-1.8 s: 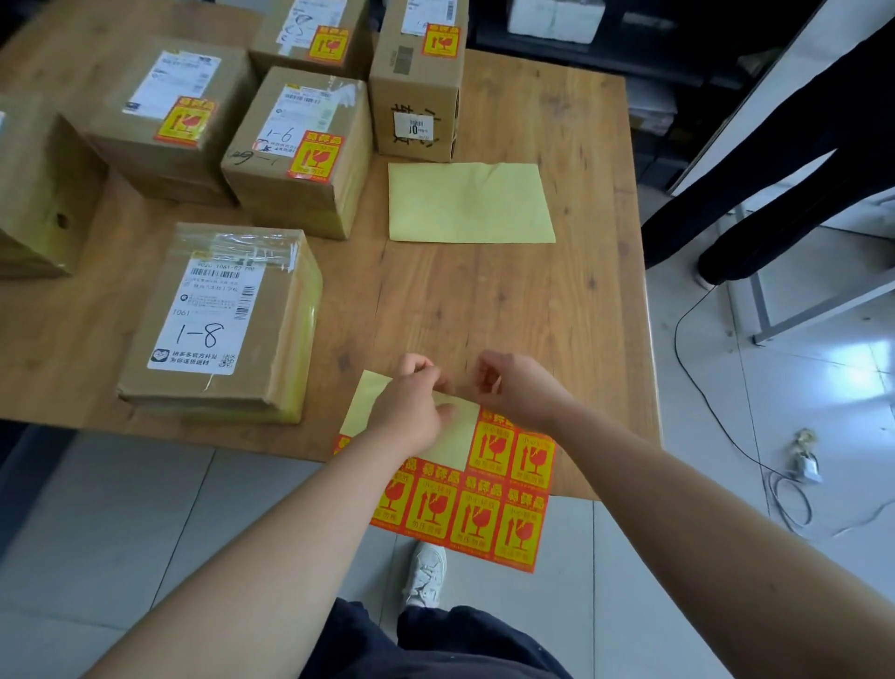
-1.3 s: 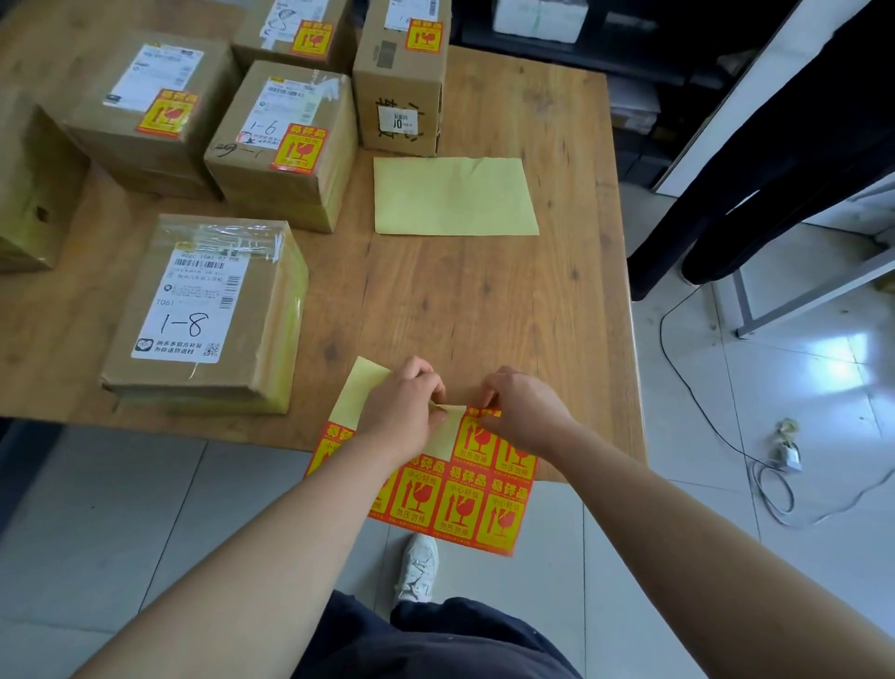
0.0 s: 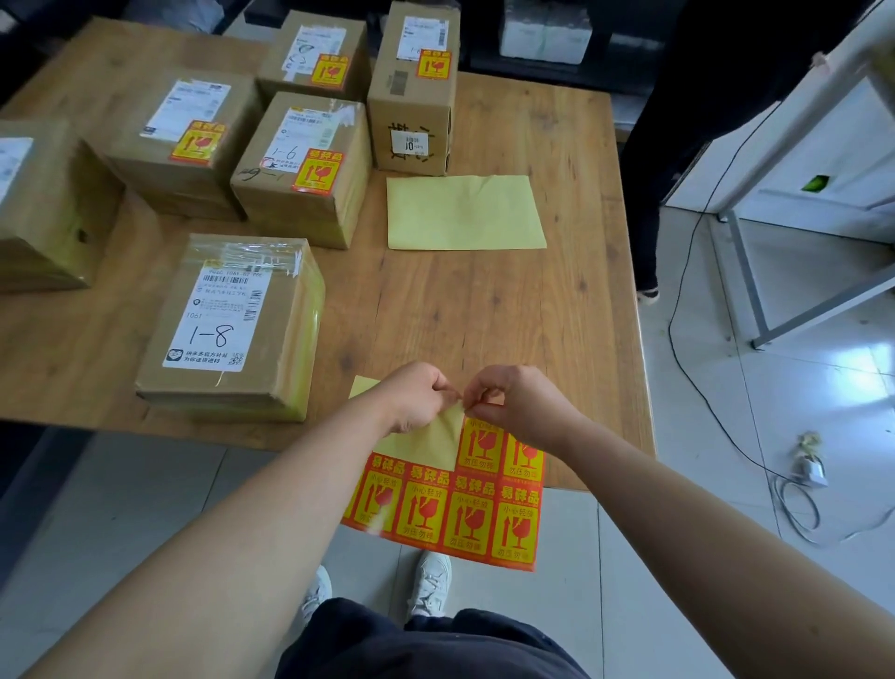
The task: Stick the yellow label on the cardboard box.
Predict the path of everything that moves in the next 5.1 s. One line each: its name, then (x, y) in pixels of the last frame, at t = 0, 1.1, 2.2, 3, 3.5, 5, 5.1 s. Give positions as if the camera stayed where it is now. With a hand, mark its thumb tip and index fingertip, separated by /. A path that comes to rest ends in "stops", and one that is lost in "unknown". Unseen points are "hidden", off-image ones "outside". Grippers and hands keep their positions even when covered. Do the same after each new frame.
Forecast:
sheet of yellow-red fragile labels: (446, 472) (435, 443) (422, 441) stops
yellow-red fragile label: (482, 442) (478, 405) (349, 371) (244, 341) (242, 351) (252, 351) (251, 352)
yellow-red fragile label: (526, 454) (507, 405) stops
left hand: (459, 390)/(461, 403) (472, 396)/(468, 395) (328, 371)/(331, 370) (226, 347)/(207, 307) (223, 352)/(207, 311) (225, 348)/(217, 355) (225, 348)/(217, 355)
right hand: (469, 409)/(465, 408) (502, 396)/(507, 377) (374, 358)/(376, 379) (265, 346)/(260, 370) (263, 349)/(259, 371) (275, 351)/(269, 378) (275, 352)/(268, 378)

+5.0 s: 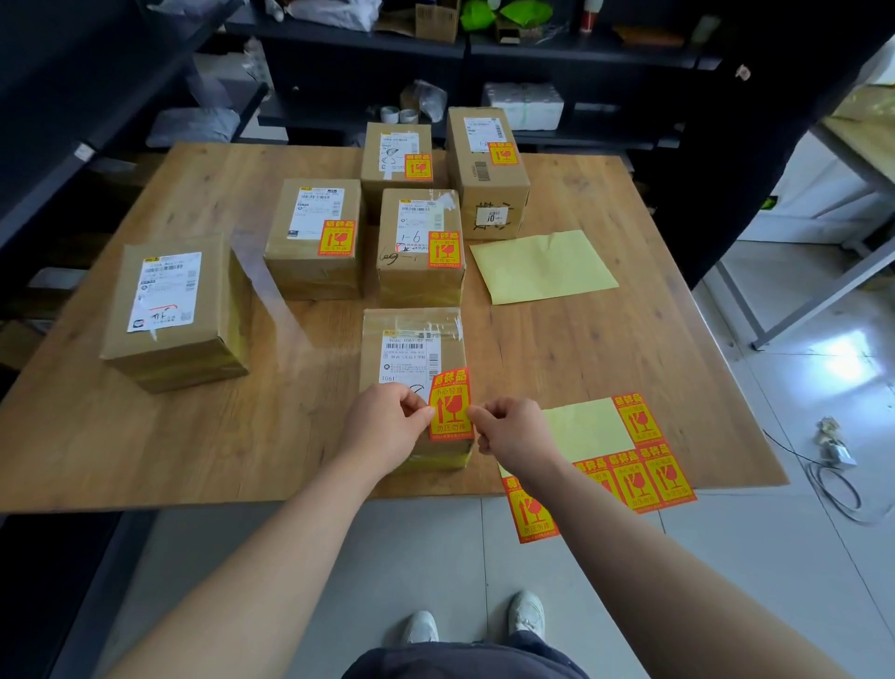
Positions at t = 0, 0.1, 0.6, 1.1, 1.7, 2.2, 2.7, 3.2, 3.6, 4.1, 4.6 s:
yellow-red fragile label: (450, 405) (449, 406) (449, 406) (448, 407) (450, 414) (451, 413) (428, 405) (395, 406) (389, 410) (388, 409) (379, 409)
left hand: (434, 404)/(426, 412) (433, 404)/(425, 412) (429, 404)/(419, 419) (431, 403)/(418, 393) (438, 396)/(436, 406) (431, 395)/(429, 407) (411, 396)/(408, 398) (383, 401)/(357, 390) (378, 403)/(347, 390) (377, 402)/(346, 392) (369, 402)/(336, 392)
right hand: (470, 402)/(468, 426) (469, 402)/(467, 425) (468, 403)/(467, 424) (463, 406)/(470, 418) (463, 400)/(467, 402) (466, 400)/(463, 408) (447, 397)/(447, 401) (412, 400)/(426, 391) (407, 401)/(418, 391) (408, 402)/(417, 392) (401, 397)/(412, 388)

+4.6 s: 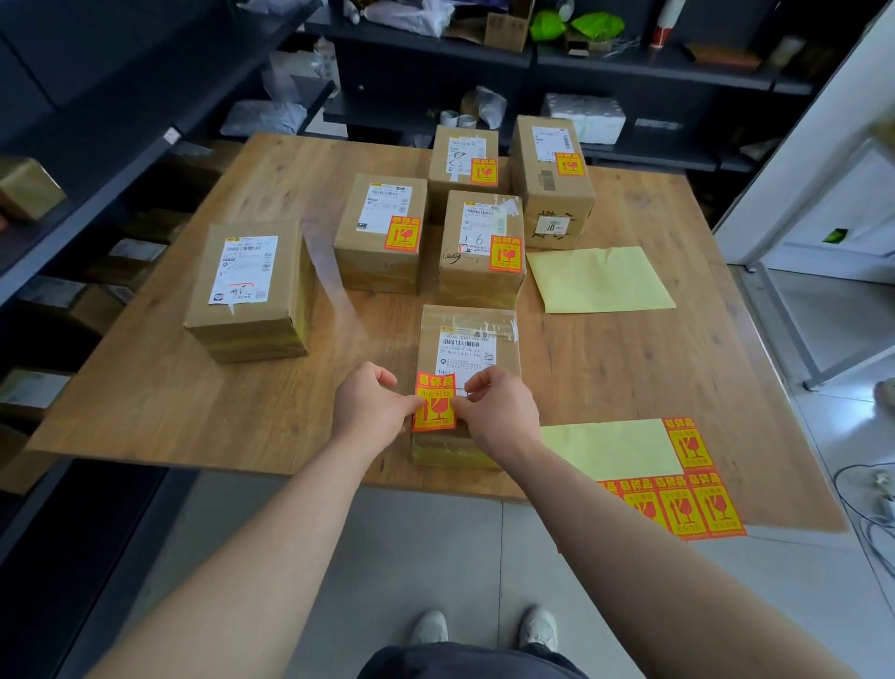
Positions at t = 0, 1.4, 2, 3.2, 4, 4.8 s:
taped cardboard box marked 1-8: (468, 375) (468, 375) (468, 375) (408, 311) (308, 66) (339, 151)
yellow-red fragile label: (435, 402) (436, 405) (437, 406) (366, 312) (274, 69) (314, 151)
left hand: (425, 394)/(395, 380) (425, 416)/(432, 384) (420, 411)/(427, 371) (348, 319)/(366, 309) (257, 65)/(266, 68) (303, 154)/(306, 154)
right hand: (457, 393)/(468, 385) (448, 423)/(446, 405) (450, 405)/(452, 377) (462, 323)/(471, 352) (329, 71)/(336, 91) (353, 156)/(363, 164)

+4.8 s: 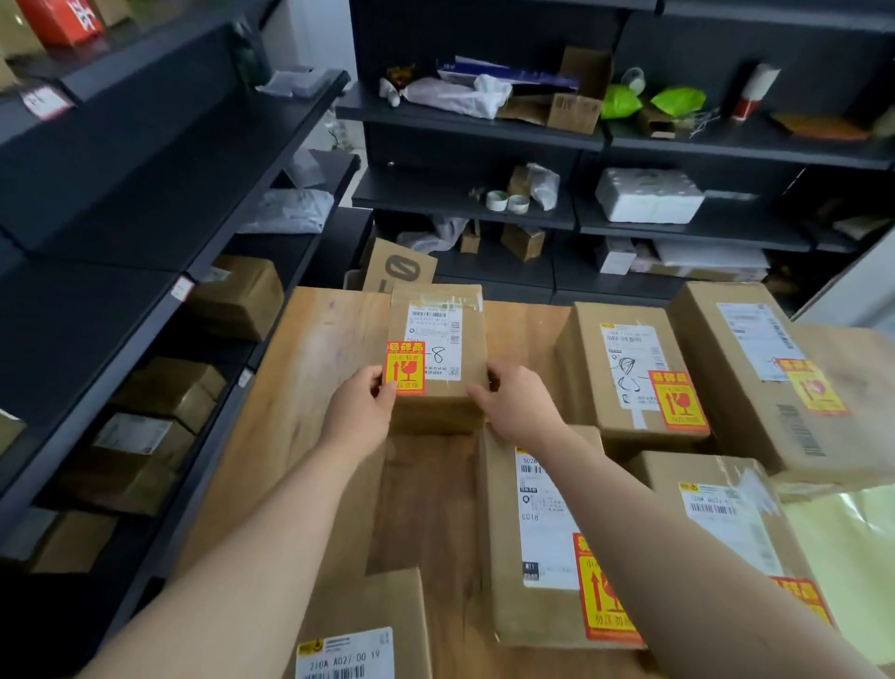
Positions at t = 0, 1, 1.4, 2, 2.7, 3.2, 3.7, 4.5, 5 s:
cardboard box with red-marked shipping label: (357, 633) outside outside outside outside outside stops
left hand: (392, 379)/(392, 369) outside outside outside outside outside outside outside outside
right hand: (473, 384)/(485, 390) outside outside outside outside outside outside outside outside

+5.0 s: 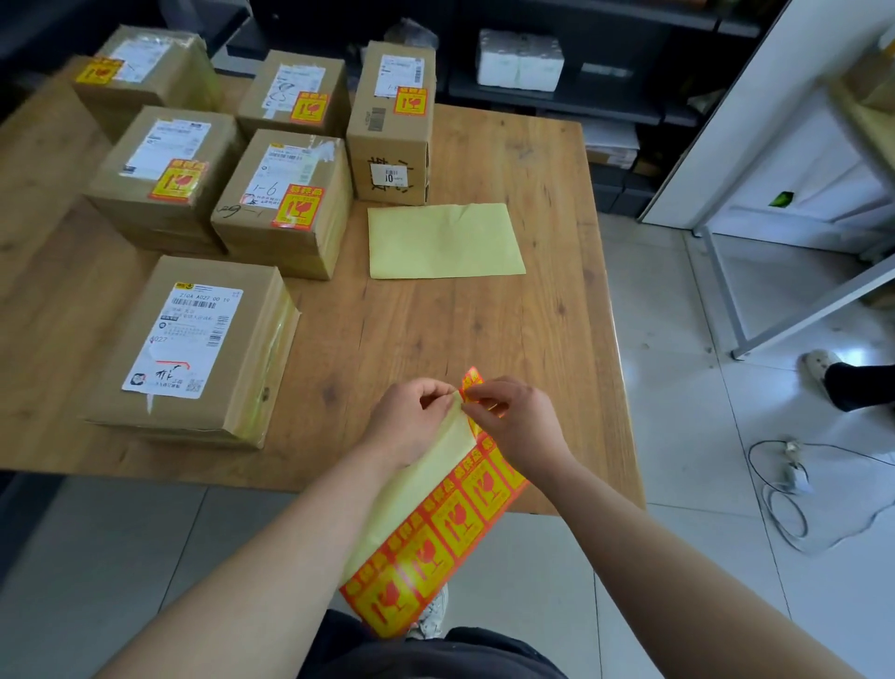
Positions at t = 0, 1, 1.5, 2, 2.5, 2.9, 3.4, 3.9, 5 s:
sheet of yellow-red fragile labels: (429, 504) (429, 516) (425, 510) (406, 468) (406, 464) (393, 464) stops
yellow-red fragile label: (477, 398) (468, 403) (470, 401) (494, 397) (507, 374) (432, 354) (317, 330) (249, 335) (207, 386)
left hand: (452, 395)/(459, 398) (455, 409)/(462, 407) (450, 403)/(454, 407) (454, 440)/(428, 390) (478, 412)/(456, 364) (422, 378)/(420, 391) (315, 358)/(305, 358) (227, 355)/(252, 379) (194, 391)/(162, 376)
right hand: (465, 404)/(463, 394) (457, 411)/(455, 407) (468, 403)/(467, 415) (523, 401)/(513, 407) (528, 370)/(521, 377) (454, 358)/(451, 369) (343, 334)/(345, 351) (260, 337)/(271, 360) (222, 402)/(216, 423)

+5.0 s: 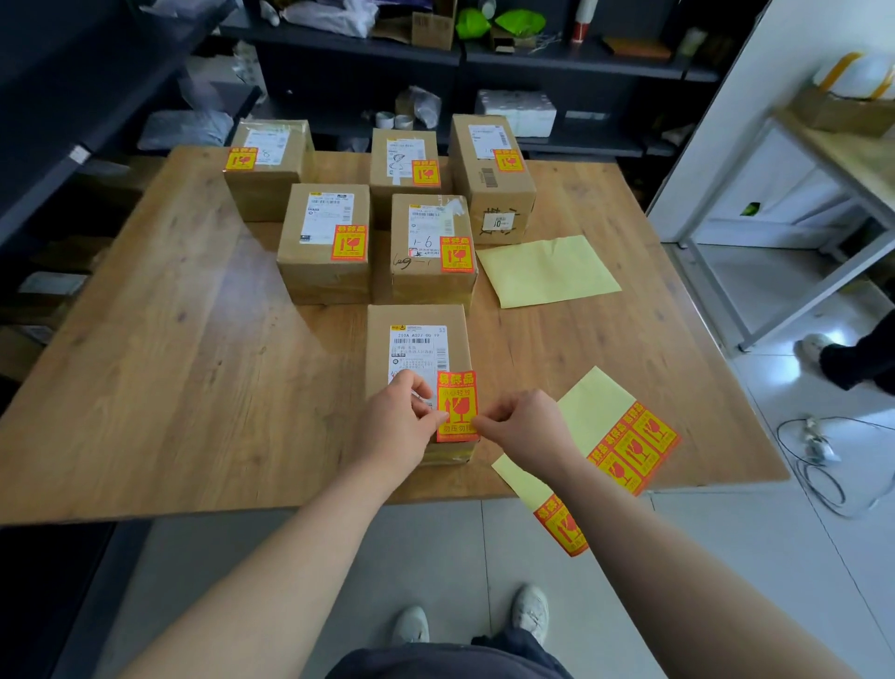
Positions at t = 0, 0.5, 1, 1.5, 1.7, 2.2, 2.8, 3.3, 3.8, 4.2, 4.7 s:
cardboard box with red-marked shipping label: (418, 374) (418, 374) (418, 374) (418, 374) (418, 374) (418, 374) (418, 374) (420, 383) (271, 341) (145, 250) (201, 234)
yellow-red fragile label: (456, 406) (454, 406) (455, 407) (455, 408) (456, 407) (454, 407) (455, 411) (452, 409) (309, 356) (168, 259) (217, 238)
left hand: (447, 411)/(429, 400) (445, 411)/(429, 397) (444, 410)/(427, 398) (443, 411)/(436, 395) (436, 416)/(442, 386) (441, 410)/(434, 366) (437, 409)/(431, 364) (378, 416)/(361, 417) (215, 379)/(204, 381) (73, 259)/(73, 283) (151, 238)/(133, 256)
right hand: (471, 417)/(479, 434) (471, 417)/(484, 433) (470, 411)/(477, 424) (469, 409)/(469, 398) (463, 405)/(460, 381) (461, 400)/(463, 360) (466, 410)/(467, 372) (465, 406)/(463, 410) (316, 348)/(322, 356) (173, 251)/(184, 272) (222, 231)/(231, 249)

